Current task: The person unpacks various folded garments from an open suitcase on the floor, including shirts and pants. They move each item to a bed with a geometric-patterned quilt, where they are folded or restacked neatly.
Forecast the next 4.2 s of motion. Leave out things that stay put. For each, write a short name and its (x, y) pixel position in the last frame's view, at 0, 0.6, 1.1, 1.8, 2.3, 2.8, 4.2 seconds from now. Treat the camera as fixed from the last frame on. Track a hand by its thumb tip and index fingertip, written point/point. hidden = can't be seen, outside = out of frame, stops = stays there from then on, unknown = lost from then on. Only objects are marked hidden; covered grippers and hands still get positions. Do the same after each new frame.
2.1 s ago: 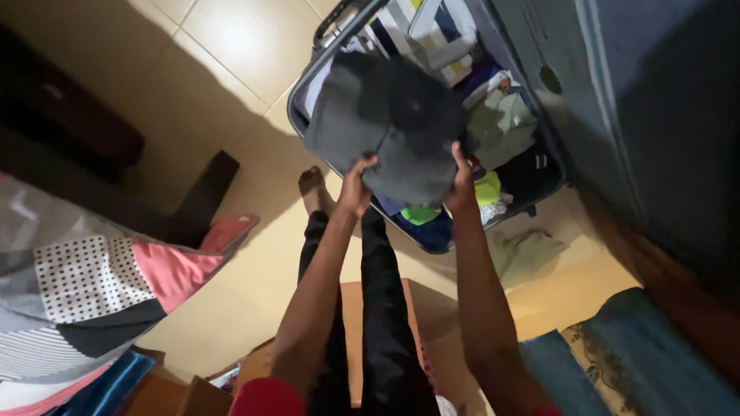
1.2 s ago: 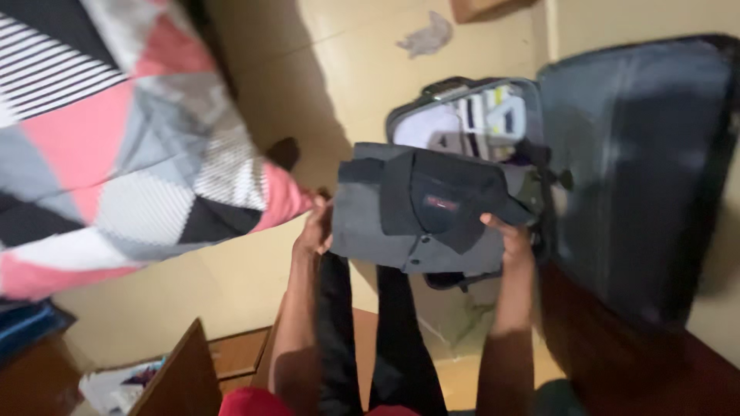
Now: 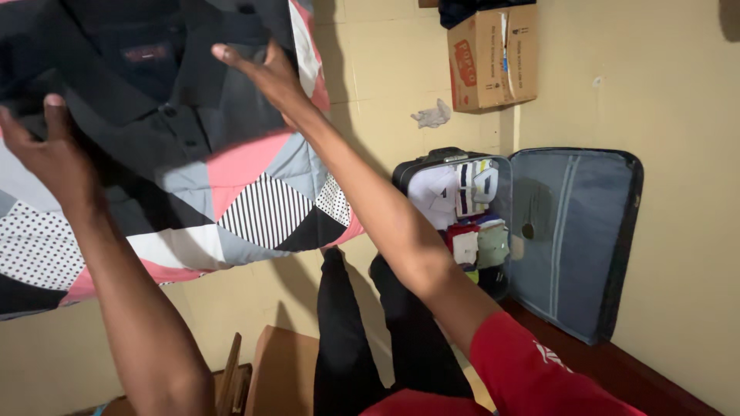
dark gray folded polo shirt: (145, 87) (151, 78) (158, 93) (161, 75) stops
left hand: (65, 113)/(7, 97) (93, 103)/(51, 88) (96, 107)/(52, 94) (239, 200)/(225, 196) (443, 211)/(444, 204) (438, 234)/(440, 225) (428, 233)/(425, 222)
right hand: (221, 61)/(245, 43) (235, 76)/(265, 56) (237, 76)/(262, 54) (379, 173)/(367, 162) (470, 221)/(462, 216) (468, 229)/(467, 224) (442, 220)/(445, 217)

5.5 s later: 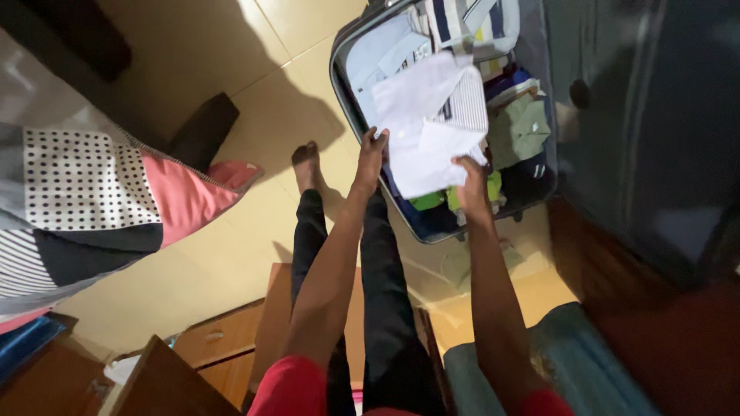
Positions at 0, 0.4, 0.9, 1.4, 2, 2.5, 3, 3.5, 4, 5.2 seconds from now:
lavender pinstriped folded shirt: (430, 122) (420, 195) (357, 232) (167, 267) outside outside outside outside outside outside
left hand: (385, 133)/(379, 132) (366, 172)/(367, 148) (280, 257)/(292, 222) (101, 311)/(113, 276) outside outside outside outside outside outside
right hand: (457, 163)/(454, 152) (470, 221)/(467, 204) (436, 220)/(430, 186) (194, 272)/(187, 209) outside outside outside outside outside outside

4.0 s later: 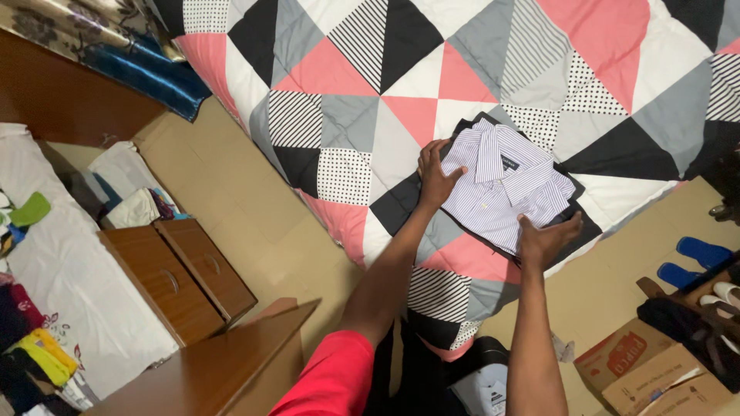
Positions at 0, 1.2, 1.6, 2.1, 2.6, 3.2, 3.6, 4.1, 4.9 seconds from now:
dark gray folded polo shirt: (503, 188) (507, 191) (507, 191) (494, 185) (419, 79) (413, 85) stops
lavender pinstriped folded shirt: (504, 185) (504, 189) (504, 188) (486, 177) (407, 66) (396, 73) stops
left hand: (467, 170)/(446, 141) (465, 171)/(445, 159) (466, 171)/(442, 152) (442, 154)/(425, 138) (373, 50)/(348, 23) (401, 115)/(379, 85) (432, 199)/(425, 182) (517, 335)/(525, 329) (461, 409)/(466, 402)
right hand: (519, 217)/(580, 213) (519, 217)/(576, 213) (520, 218)/(576, 213) (513, 208)/(564, 196) (442, 119)/(483, 96) (434, 168)/(457, 143) (450, 214)/(465, 194) (522, 338)/(525, 326) outside

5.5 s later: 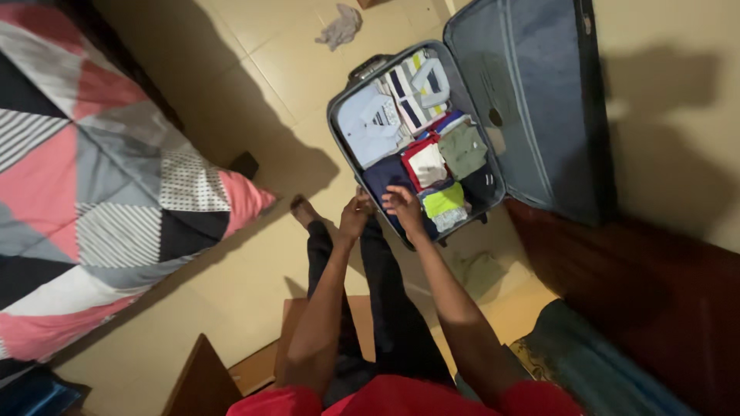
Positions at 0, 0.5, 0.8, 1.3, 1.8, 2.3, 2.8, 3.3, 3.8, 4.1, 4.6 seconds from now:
light blue folded shirt: (370, 124) (370, 124) (370, 124) (369, 131) (374, 130) (383, 135) (396, 165) (398, 202) (403, 241) (404, 272) (373, 314)
left hand: (368, 207)/(369, 194) (379, 174)/(374, 165) (375, 160)/(357, 150) (365, 153)/(344, 145) (368, 141)/(364, 141) (381, 152)/(384, 151) (366, 164)/(364, 156) (371, 201)/(371, 194) (366, 241)/(368, 233) (367, 286)/(359, 261) (334, 348)/(313, 315)
right hand: (391, 195)/(388, 188) (409, 165)/(405, 161) (401, 162)/(398, 157) (391, 159)/(390, 155) (392, 155)/(395, 152) (397, 152)/(403, 149) (413, 191)/(415, 181) (419, 214)/(421, 202) (432, 238)/(433, 219) (437, 261)/(435, 238) (405, 304)/(398, 274)

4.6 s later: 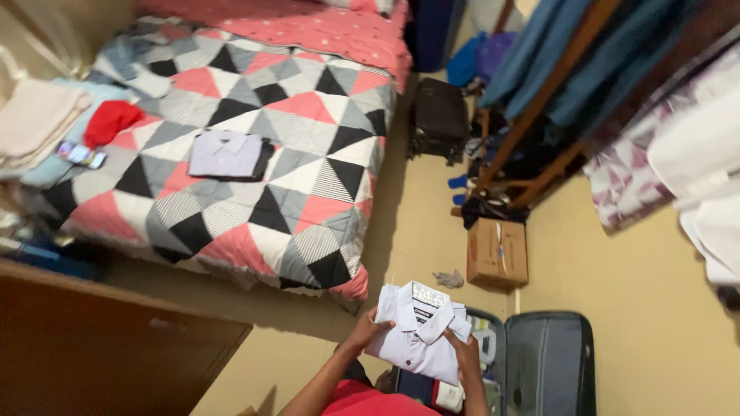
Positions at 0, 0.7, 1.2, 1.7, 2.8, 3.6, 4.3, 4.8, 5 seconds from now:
light blue folded shirt: (419, 330) (367, 288) (336, 268) (332, 233) (274, 189) (242, 158) (229, 154) stops
left hand: (395, 323)/(396, 306) (336, 286)/(336, 271) (308, 271)/(306, 259) (305, 233)/(301, 225) (251, 186)/(244, 179) (218, 158)/(205, 147) (226, 160)/(216, 148) (248, 179)/(238, 171) (285, 195)/(289, 191)
right hand: (442, 326)/(445, 319) (386, 282)/(387, 275) (353, 254)/(353, 250) (346, 216)/(345, 213) (283, 176)/(287, 174) (251, 153)/(255, 149) (278, 163)/(281, 161) (320, 179)/(323, 181) (340, 188)/(343, 188)

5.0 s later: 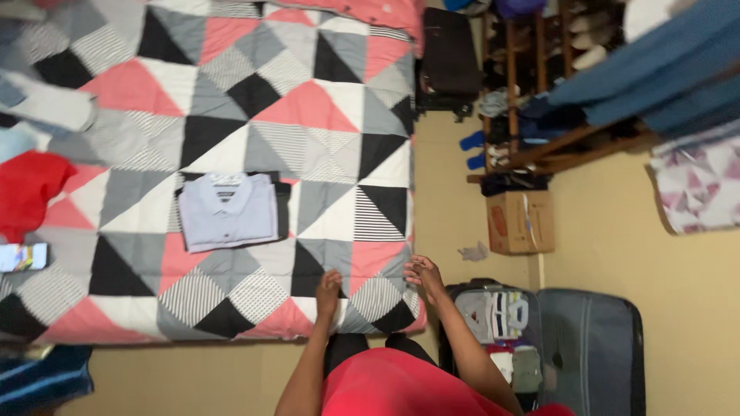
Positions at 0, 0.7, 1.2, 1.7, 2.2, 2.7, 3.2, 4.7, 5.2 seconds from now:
left hand: (337, 273)/(338, 263) (458, 300)/(461, 292) (489, 330)/(489, 324) (497, 353)/(498, 346) (503, 382)/(511, 375) (534, 397)/(534, 389) (536, 400)/(538, 394) (467, 325)/(452, 308) (462, 325)/(450, 313)
right hand: (411, 261)/(408, 253) (490, 308)/(484, 299) (526, 342)/(519, 331) (532, 380)/(525, 367) outside/(540, 410) outside outside/(575, 406) (481, 337)/(488, 334) (486, 333)/(486, 334)

